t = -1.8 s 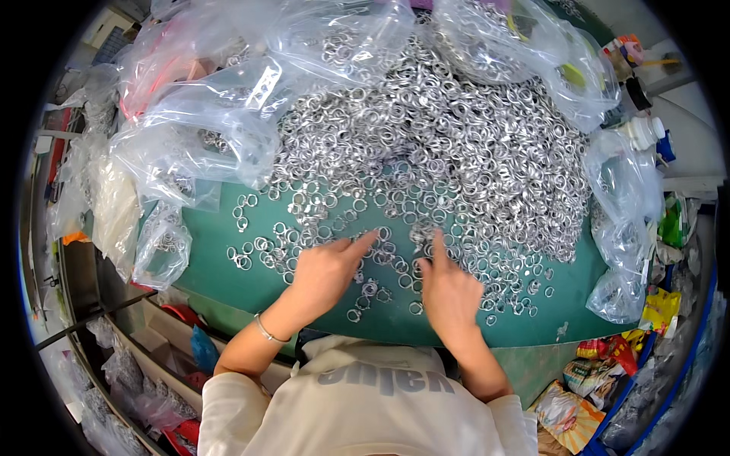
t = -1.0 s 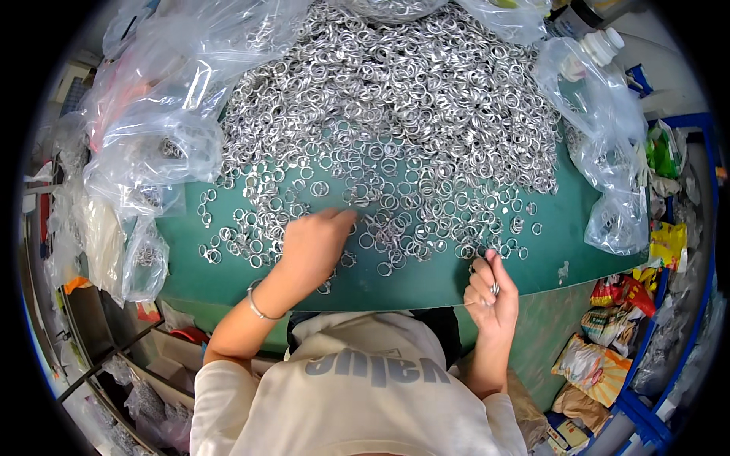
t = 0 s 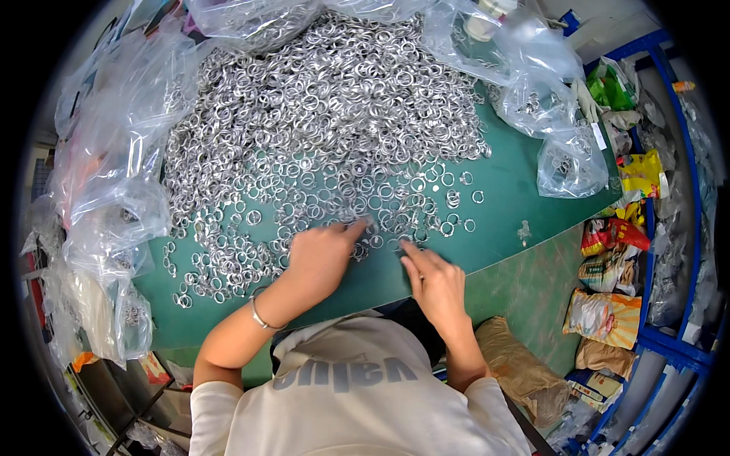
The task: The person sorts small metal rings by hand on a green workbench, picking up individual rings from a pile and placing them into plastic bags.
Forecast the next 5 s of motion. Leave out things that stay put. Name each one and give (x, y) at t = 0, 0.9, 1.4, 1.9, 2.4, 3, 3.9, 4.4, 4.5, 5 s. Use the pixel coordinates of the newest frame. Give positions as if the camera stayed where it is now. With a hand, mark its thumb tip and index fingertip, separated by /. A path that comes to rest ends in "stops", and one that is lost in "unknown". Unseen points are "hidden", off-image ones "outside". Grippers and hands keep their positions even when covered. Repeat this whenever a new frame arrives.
handful of silver metal rings: hidden hidden hidden (424, 195) (487, 76) hidden hidden hidden hidden hidden
left hand: (354, 240)/(358, 225) (348, 248)/(367, 246) (378, 227)/(386, 199) (322, 205)/(340, 182) (271, 203)/(281, 187) (268, 237)/(278, 226) (273, 291)/(277, 278) (268, 290)/(274, 278) (271, 290)/(280, 276) (256, 305)/(249, 290)
right hand: (411, 259)/(410, 243) (339, 290)/(343, 283) (394, 216)/(383, 186) (435, 175)/(420, 163) (508, 62)/(493, 63) (452, 138)/(448, 115) (442, 110)/(469, 81) (430, 120)/(450, 86) (409, 154)/(421, 114) (350, 243)/(344, 227)

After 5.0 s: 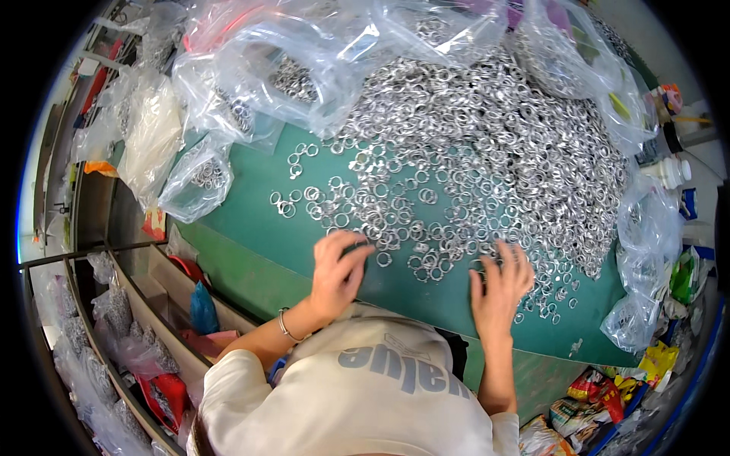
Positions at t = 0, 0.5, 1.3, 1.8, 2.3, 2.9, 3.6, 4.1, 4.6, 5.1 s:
bunch of silver metal rings: hidden hidden hidden hidden hidden hidden (467, 245) (450, 231) (434, 219) (422, 229)
left hand: (360, 263)/(371, 248) (339, 242)/(346, 228) (375, 252)/(396, 240) (381, 253)/(387, 243) (371, 209)/(381, 205) outside (371, 248)/(388, 231) (347, 253)/(358, 239) (346, 230)/(351, 212) (347, 224)/(347, 205)
right hand: (476, 273)/(485, 259) (456, 265)/(463, 249) (428, 259)/(426, 247) (417, 233)/(420, 224) (421, 230)/(427, 222) (404, 246)/(411, 243) (468, 219)/(459, 226) (403, 222)/(406, 214) (433, 218)/(437, 210) (405, 224)/(409, 232)

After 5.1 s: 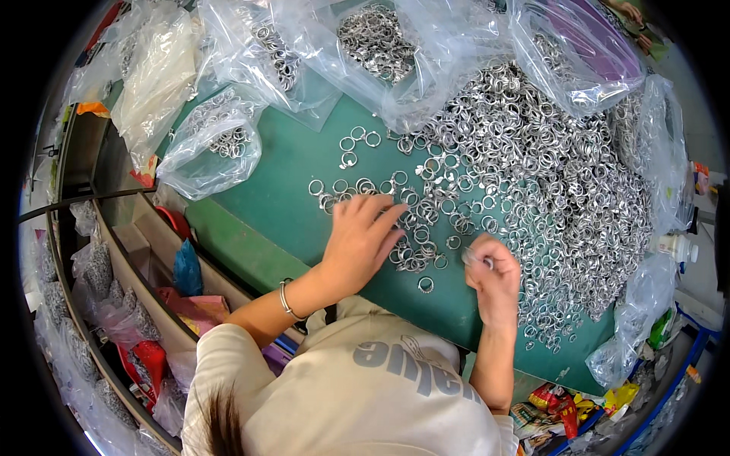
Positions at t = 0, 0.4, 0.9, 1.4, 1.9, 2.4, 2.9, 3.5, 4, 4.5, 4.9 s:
bunch of silver metal rings: (484, 262) (458, 275) (464, 263) (450, 248) (434, 232) (437, 215) (450, 246) (464, 279) (458, 325) (493, 326) (517, 325)
left hand: (396, 233)/(405, 214) (385, 279)/(407, 266) (373, 232)/(379, 219) (359, 237)/(362, 226) (356, 194)/(365, 177) (351, 178)/(356, 160) (313, 201)/(310, 189) (359, 251)/(366, 238) (361, 263)/(372, 261) (417, 293)/(431, 286) (491, 285)/(507, 274)
right hand: (468, 253)/(469, 261) (440, 258)/(446, 239) (445, 240)/(445, 229) (450, 213)/(454, 210) (404, 230)/(417, 238) (411, 199)/(407, 197) (398, 230)/(407, 230) (446, 257)/(449, 256) (435, 304)/(446, 289) (486, 298)/(508, 288) (493, 309)/(501, 304)

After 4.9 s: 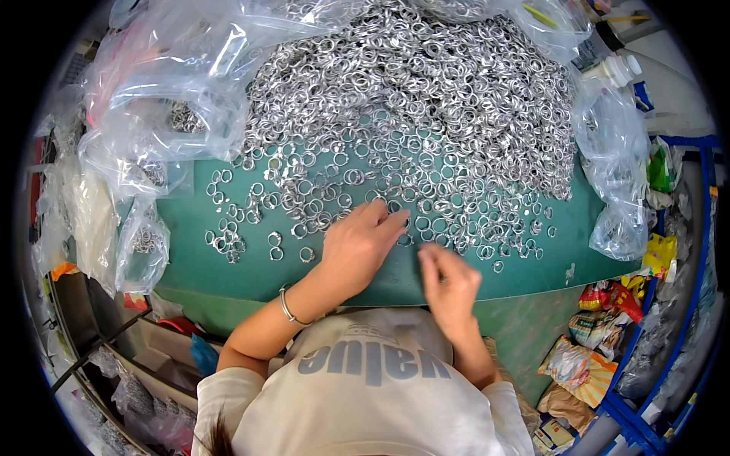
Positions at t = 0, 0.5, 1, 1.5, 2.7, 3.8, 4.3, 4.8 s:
bunch of silver metal rings: (458, 255) (494, 237) (493, 228) hidden (485, 232) hidden (521, 256) hidden
left hand: (399, 231)/(407, 211) (411, 221)/(412, 211) (427, 228)/(423, 223) (435, 221)/(436, 212) (417, 200)/(416, 190) (385, 199)/(386, 191) (406, 176)/(415, 172) (401, 173)/(403, 166)
right hand: (423, 253)/(427, 243) (479, 224)/(475, 224) (505, 198)/(495, 211) (509, 229)/(499, 230) (461, 222)/(463, 223) (433, 207)/(433, 199) (525, 234)/(514, 230) (491, 227)/(494, 223)

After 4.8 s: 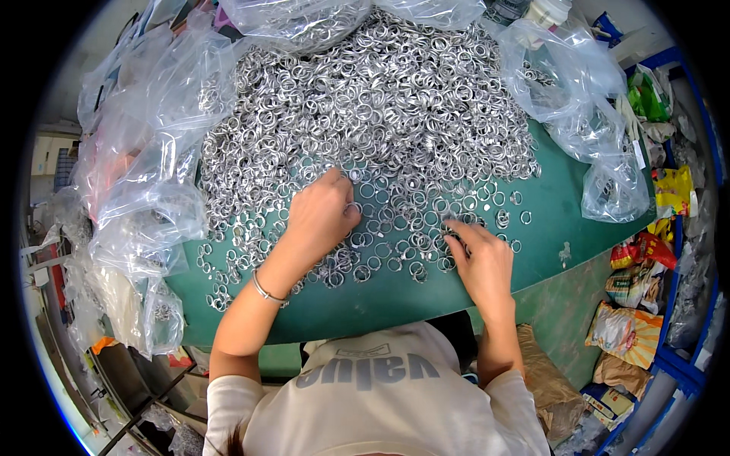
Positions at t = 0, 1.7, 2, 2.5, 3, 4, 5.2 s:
bunch of silver metal rings: hidden (530, 234) (503, 221) (517, 214) (553, 224) hidden (490, 245)
bunch of silver metal rings: hidden hidden (436, 210) hidden hidden (461, 194) (389, 296)
left hand: (346, 206)/(345, 200) (420, 219)/(421, 214) (436, 214)/(436, 213) (464, 213)/(462, 203) (447, 211)/(455, 206) (465, 175)/(467, 190) (415, 288)/(414, 296)
right hand: (451, 234)/(453, 228) (546, 224)/(533, 205) (488, 207)/(483, 200) (499, 207)/(503, 200) (560, 217)/(558, 213) (472, 269)/(473, 258) (482, 240)/(486, 225)

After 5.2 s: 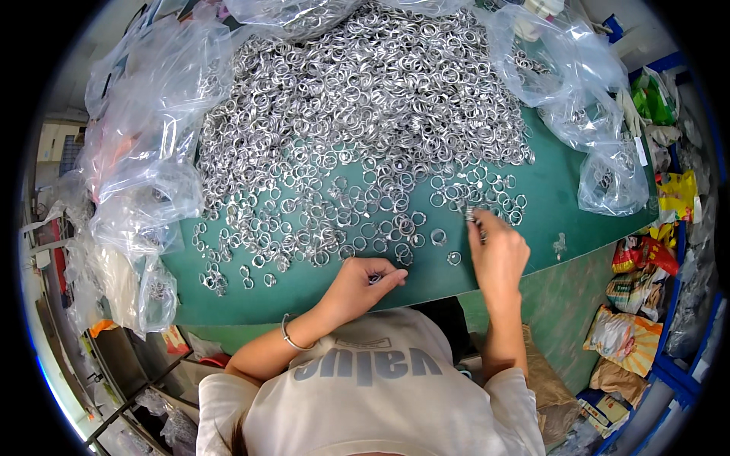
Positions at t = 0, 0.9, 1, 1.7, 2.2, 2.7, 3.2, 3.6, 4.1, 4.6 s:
bunch of silver metal rings: (480, 231) (435, 235) (460, 227) (446, 238) (446, 235) (587, 112) (427, 229) (366, 302) (363, 300) hidden
bunch of silver metal rings: (375, 278) (373, 276) (369, 272) (336, 263) (351, 303) (347, 296) (334, 289) (339, 309) (345, 313) (327, 324)
left hand: (402, 272)/(401, 281) (394, 269)/(401, 261) (389, 262)/(396, 252) (331, 247)/(352, 250) (366, 271)/(379, 286) (359, 268)/(376, 279) (351, 276)/(356, 276) (344, 280)/(363, 286) (343, 282)/(358, 290) (339, 299)/(353, 304)
right hand: (472, 226)/(477, 211) (420, 225)/(423, 220) (445, 212)/(447, 206) (418, 240)/(412, 228) (413, 234)/(413, 230) (560, 81)/(557, 84) (400, 235)/(395, 224) (339, 295)/(339, 291) (340, 297)/(338, 296) (343, 264)/(344, 255)

